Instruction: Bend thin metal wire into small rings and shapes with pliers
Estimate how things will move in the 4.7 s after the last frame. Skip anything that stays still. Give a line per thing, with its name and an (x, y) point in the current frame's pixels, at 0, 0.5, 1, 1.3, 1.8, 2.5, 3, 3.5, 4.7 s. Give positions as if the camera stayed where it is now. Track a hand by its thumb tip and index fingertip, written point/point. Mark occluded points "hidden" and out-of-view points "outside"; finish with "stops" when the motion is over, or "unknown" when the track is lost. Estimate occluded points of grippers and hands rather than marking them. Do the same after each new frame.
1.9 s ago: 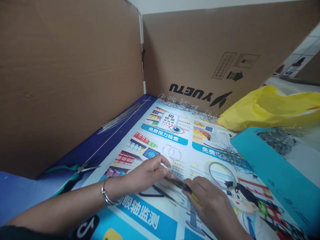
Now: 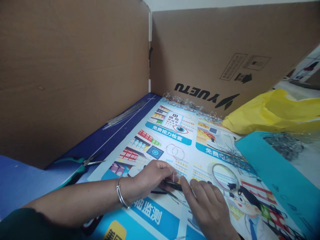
thin curved silver wire: (174, 177) (174, 177) (176, 179) (169, 168) (161, 154) hidden hidden hidden hidden
left hand: (178, 169)/(177, 178) (178, 166)/(177, 174) (174, 172)/(179, 182) (173, 179)/(179, 184) (158, 152)/(158, 157) (148, 146)/(147, 150) (144, 144)/(143, 147) (147, 144)/(143, 148) (148, 145)/(148, 148)
right hand: (192, 191)/(181, 179) (192, 192)/(183, 180) (184, 192)/(181, 183) (182, 194)/(179, 185) (184, 187)/(184, 178) stops

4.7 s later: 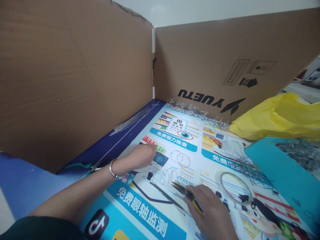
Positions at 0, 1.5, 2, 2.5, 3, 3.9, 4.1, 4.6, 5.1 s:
left hand: (152, 151)/(152, 155) (154, 158)/(152, 162) (153, 159)/(154, 161) (154, 156)/(154, 160) (154, 159)/(151, 163) (151, 159)/(152, 162) (152, 159)/(153, 163) (156, 155)/(156, 158) (162, 158)/(167, 157)

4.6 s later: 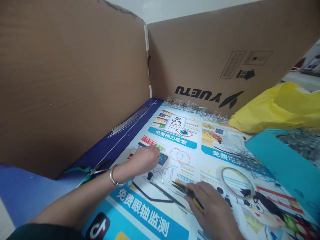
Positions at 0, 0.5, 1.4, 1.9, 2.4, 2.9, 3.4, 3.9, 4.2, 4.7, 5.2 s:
yellow and black pliers: (190, 193) (190, 194) (197, 188) (197, 192) (197, 193) (196, 193) stops
thin curved silver wire: hidden (168, 155) (174, 168) (175, 176) stops
left hand: (155, 154)/(155, 158) (161, 157)/(166, 156) (173, 165)/(168, 167) (174, 167)/(169, 169) (174, 168)/(169, 171) (175, 169)/(170, 171) (174, 168)/(169, 171) (175, 169)/(170, 172) (175, 168)/(170, 172) (176, 169)/(170, 172) (177, 169)/(178, 177)
right hand: (189, 195)/(188, 186) (190, 195)/(188, 186) (195, 190)/(195, 180) (205, 194)/(195, 181) (205, 195)/(195, 181) (204, 196)/(194, 183) (205, 195)/(194, 182) (203, 195)/(194, 183) (203, 195)/(194, 183) (203, 196)/(194, 184) (199, 195)/(193, 185)

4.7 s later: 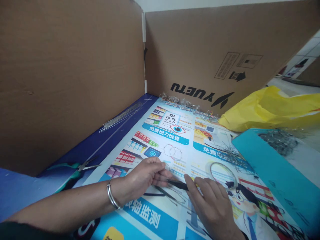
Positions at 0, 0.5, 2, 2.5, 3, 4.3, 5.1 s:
yellow and black pliers: (186, 187) (186, 188) (181, 190) (178, 189) (178, 189) (186, 183) (187, 182)
thin curved silver wire: (167, 173) (169, 173) (160, 177) (170, 176) (171, 176) (155, 144) hidden
left hand: (169, 164)/(163, 167) (171, 164)/(171, 172) (171, 168)/(173, 174) (172, 169)/(172, 179) (172, 170)/(172, 180) (152, 142)/(155, 145) (160, 155)/(158, 158)
right hand: (193, 188)/(185, 178) (190, 187)/(184, 179) (190, 192)/(180, 180) (189, 191)/(178, 179) (187, 191)/(177, 179) (184, 185)/(185, 176) (184, 183)/(184, 175)

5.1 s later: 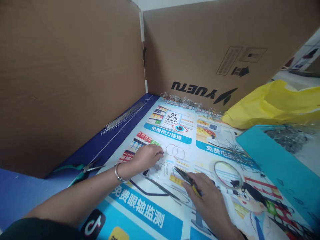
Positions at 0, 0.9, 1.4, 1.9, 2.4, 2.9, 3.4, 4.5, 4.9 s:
thin curved silver wire: hidden hidden hidden hidden hidden (168, 147) (172, 161) (172, 167) (174, 165)
left hand: (162, 155)/(160, 157) (147, 140)/(146, 142) (147, 140)/(149, 143) (143, 136)/(147, 138) (145, 132)/(151, 132) (163, 145)/(158, 146) (171, 158)/(165, 159) (175, 162)/(169, 163) (178, 163)/(170, 165)
right hand: (187, 182)/(187, 174) (187, 186)/(188, 176) (186, 186)/(187, 176) (186, 187)/(187, 177) (186, 186)/(186, 176) (186, 187)/(186, 177) (192, 183)/(193, 172) (198, 187)/(189, 175) (190, 187)/(188, 180)

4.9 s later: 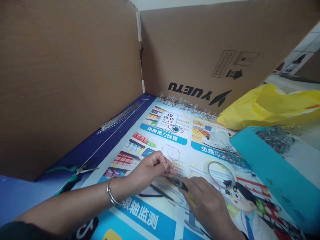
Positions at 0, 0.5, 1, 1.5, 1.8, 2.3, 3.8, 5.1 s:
yellow and black pliers: (184, 187) (184, 184) (179, 187) (178, 187) stops
thin curved silver wire: (169, 167) (166, 167) (170, 173) (170, 175) (170, 175) (171, 175) hidden hidden
left hand: (172, 164)/(165, 167) (169, 163)/(161, 164) (171, 168)/(164, 170) (172, 171)/(168, 175) (172, 171)/(166, 175) (172, 170)/(165, 172) (147, 136)/(148, 138) (137, 140)/(138, 142)
right hand: (184, 188)/(182, 181) (183, 186)/(183, 175) (188, 190)/(180, 178) (188, 190)/(179, 178) (189, 190)/(179, 178) (187, 190)/(179, 178) (176, 192)/(176, 182) (177, 193)/(176, 181)

